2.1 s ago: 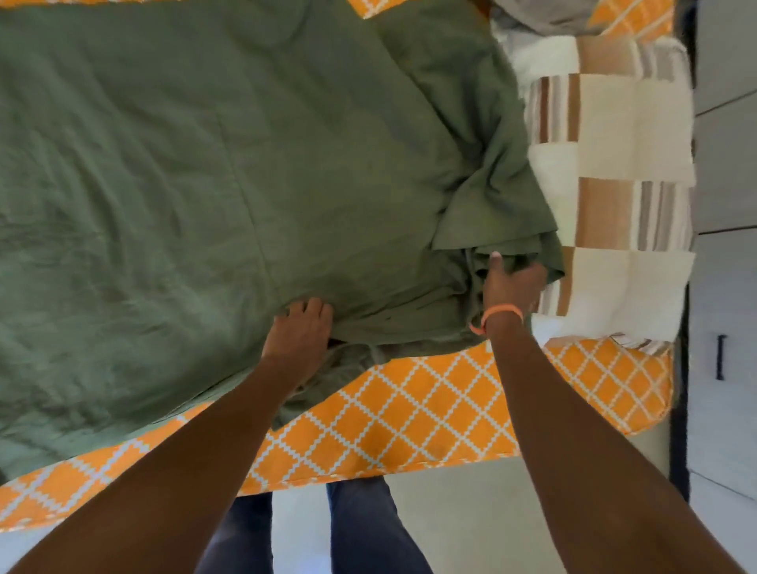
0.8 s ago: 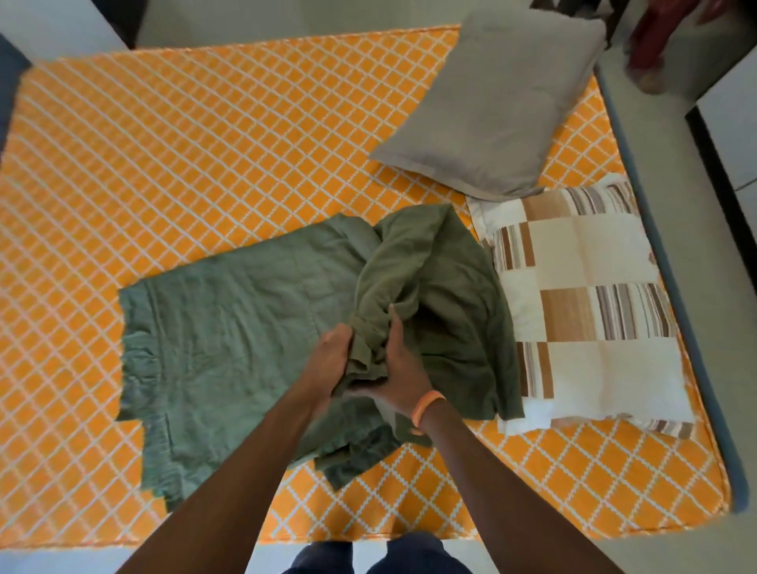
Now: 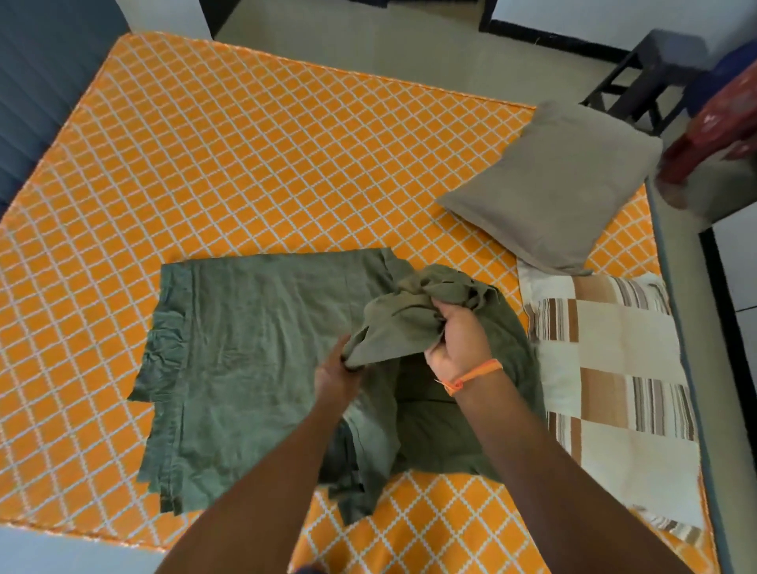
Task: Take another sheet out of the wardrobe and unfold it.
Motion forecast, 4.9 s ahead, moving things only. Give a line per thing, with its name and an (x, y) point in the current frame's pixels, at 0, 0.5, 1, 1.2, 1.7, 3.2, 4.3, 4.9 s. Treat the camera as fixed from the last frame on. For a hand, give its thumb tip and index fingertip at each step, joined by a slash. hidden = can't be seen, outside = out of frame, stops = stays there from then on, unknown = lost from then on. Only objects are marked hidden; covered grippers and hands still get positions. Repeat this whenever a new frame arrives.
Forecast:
olive green sheet: (319, 355) (354, 322) (312, 267) (312, 267) (200, 324) (186, 302) (136, 352) (183, 340)
left hand: (369, 367)/(351, 347) (299, 283)/(306, 291) (341, 319)/(332, 301) (303, 423)/(280, 411) (206, 435)/(146, 450) (188, 411)/(178, 419) (199, 459)/(195, 453) (187, 430)/(191, 428)
right hand: (428, 292)/(418, 285) (423, 218)/(416, 227) (398, 252)/(408, 255) (389, 355)/(399, 353) (283, 412)/(296, 394) (215, 305)/(228, 303) (199, 407)/(192, 403) (244, 370)/(239, 373)

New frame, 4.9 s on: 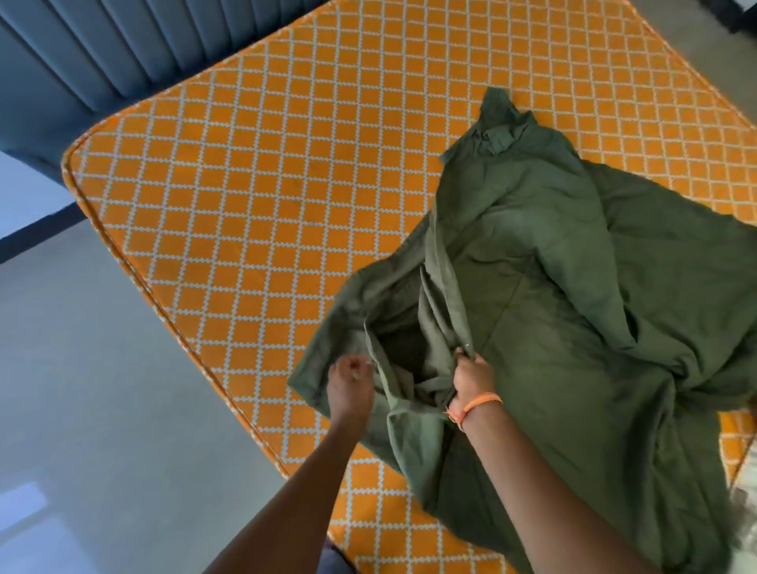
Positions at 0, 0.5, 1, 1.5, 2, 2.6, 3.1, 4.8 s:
olive green sheet: (544, 325) (563, 321) outside outside outside outside outside (635, 403)
left hand: (370, 365)/(369, 364) (446, 375)/(447, 378) (714, 358)/(686, 394) outside outside outside outside (374, 353)/(373, 340)
right hand: (455, 348)/(445, 346) (404, 423)/(452, 372) outside outside outside outside outside (470, 396)/(503, 366)

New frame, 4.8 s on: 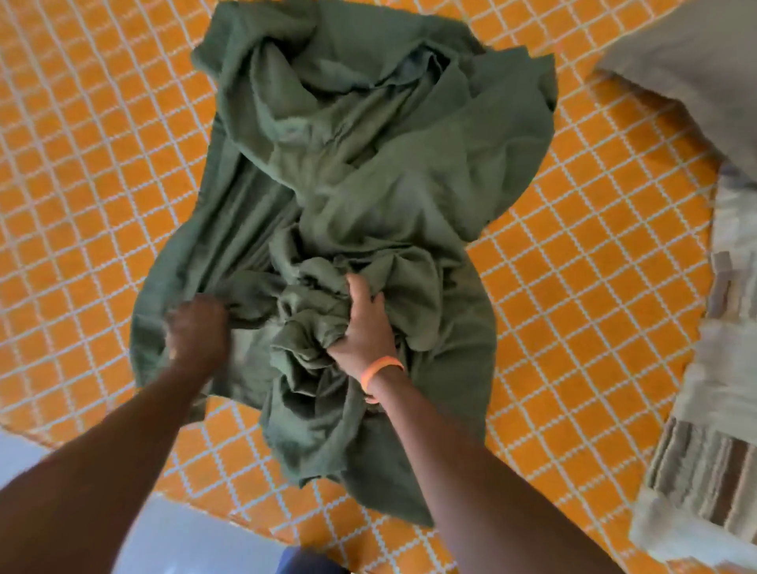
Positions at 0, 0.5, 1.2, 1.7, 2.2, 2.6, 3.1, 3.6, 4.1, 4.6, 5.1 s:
olive green sheet: (343, 243) (374, 257) (426, 267) (458, 269) (482, 275) (444, 262) (437, 246) (452, 243) (505, 369) outside hidden
left hand: (211, 340)/(205, 327) (340, 385)/(274, 331) (456, 358)/(425, 324) (432, 332)/(415, 316) (473, 268)/(476, 213) (400, 298)/(406, 265) (425, 275)/(434, 218) (439, 280)/(442, 188) (473, 345)/(480, 332) unknown
right hand: (317, 331)/(346, 275) (609, 372)/(643, 345) (521, 350)/(546, 276) outside (596, 297)/(616, 267) (466, 325)/(475, 309) (560, 134)/(567, 127) (557, 257)/(541, 252) outside outside unknown

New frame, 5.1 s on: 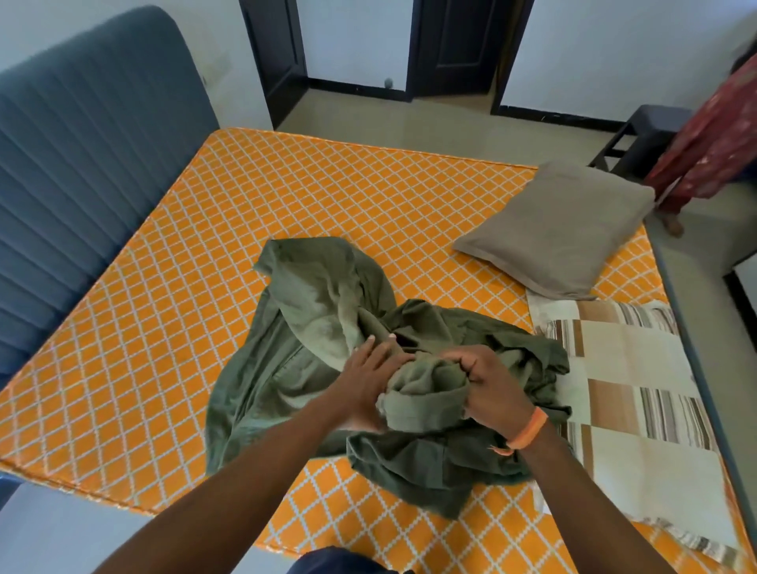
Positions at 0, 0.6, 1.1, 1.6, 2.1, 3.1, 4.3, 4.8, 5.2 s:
olive green sheet: (367, 373) (383, 376) (384, 377) (384, 380) (373, 369) (368, 383) (396, 363) (391, 358) (391, 371)
left hand: (396, 426)/(407, 357) (344, 326)/(345, 330) (425, 407)/(424, 350) (404, 370)/(413, 351) (358, 416)/(363, 407) (414, 456)/(411, 452) (395, 384)/(395, 370) (416, 381)/(411, 388) (441, 356)/(422, 357)
right hand: (419, 374)/(427, 388) (518, 481)/(529, 473) (426, 373)/(431, 377) (446, 377)/(456, 380) (401, 480)/(415, 485) (436, 459)/(448, 448) (471, 272)/(482, 284) (517, 251)/(530, 252) (454, 392)/(434, 357)

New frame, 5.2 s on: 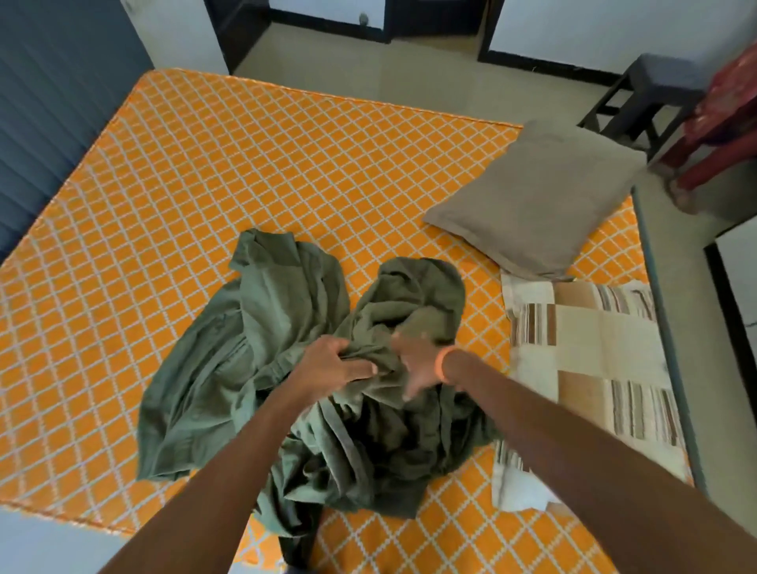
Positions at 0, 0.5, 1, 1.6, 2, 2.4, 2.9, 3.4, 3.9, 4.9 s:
olive green sheet: (325, 385) (321, 402) (307, 430) (317, 453) (311, 442) (311, 435) (321, 436) (316, 479) (308, 431) (303, 493)
left hand: (380, 372)/(361, 371) (309, 395)/(306, 369) (285, 348)/(307, 338) (358, 392)/(319, 301) (286, 405)/(276, 414) (255, 399)/(242, 402) (208, 391)/(214, 380) (366, 351)/(362, 331) (299, 352)/(304, 369) (451, 377)/(439, 322)
right hand: (401, 406)/(384, 359) (378, 333)/(397, 335) (418, 455)/(425, 410) (395, 312)/(442, 350) (374, 457)/(387, 450) (464, 412)/(454, 404) (541, 331)/(525, 319) (403, 345)/(394, 323) (452, 368)/(477, 320) (418, 360)/(413, 295)

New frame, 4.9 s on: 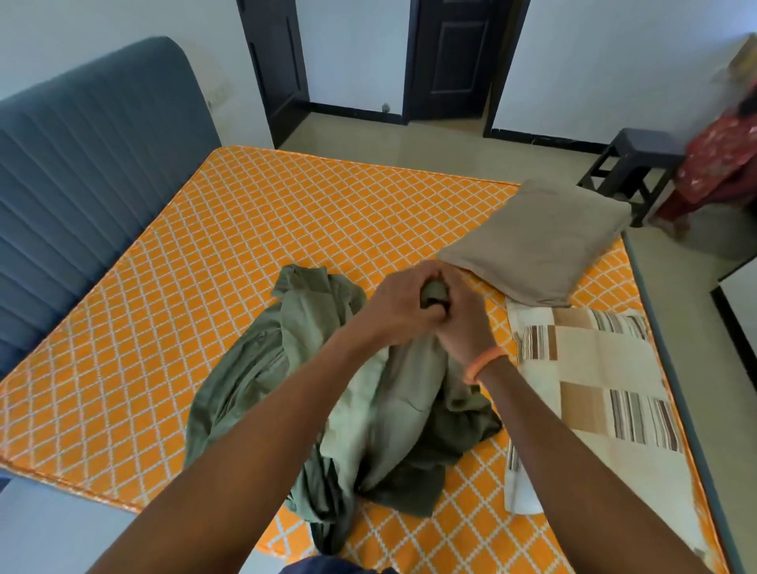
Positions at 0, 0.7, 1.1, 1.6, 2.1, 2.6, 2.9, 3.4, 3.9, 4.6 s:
olive green sheet: (349, 396) (371, 385) (373, 387) (359, 395) (353, 398) (352, 384) (330, 390) (319, 397) (299, 400) (303, 402)
left hand: (448, 309)/(441, 282) (463, 383)/(437, 342) (459, 332)/(461, 336) (393, 379)/(386, 372) (403, 327)/(418, 319) (333, 364)/(339, 355) (347, 311)/(357, 323) (318, 383)/(312, 364) (348, 333)/(337, 324) (386, 323)/(388, 329)
right hand: (428, 312)/(423, 265) (595, 259)/(539, 258) (515, 324)/(532, 265) (486, 282)/(483, 274) (409, 376)/(421, 283) (500, 259)/(504, 254) (413, 330)/(428, 289) (419, 269)/(435, 277) (343, 334)/(338, 283) (356, 373)/(356, 335)

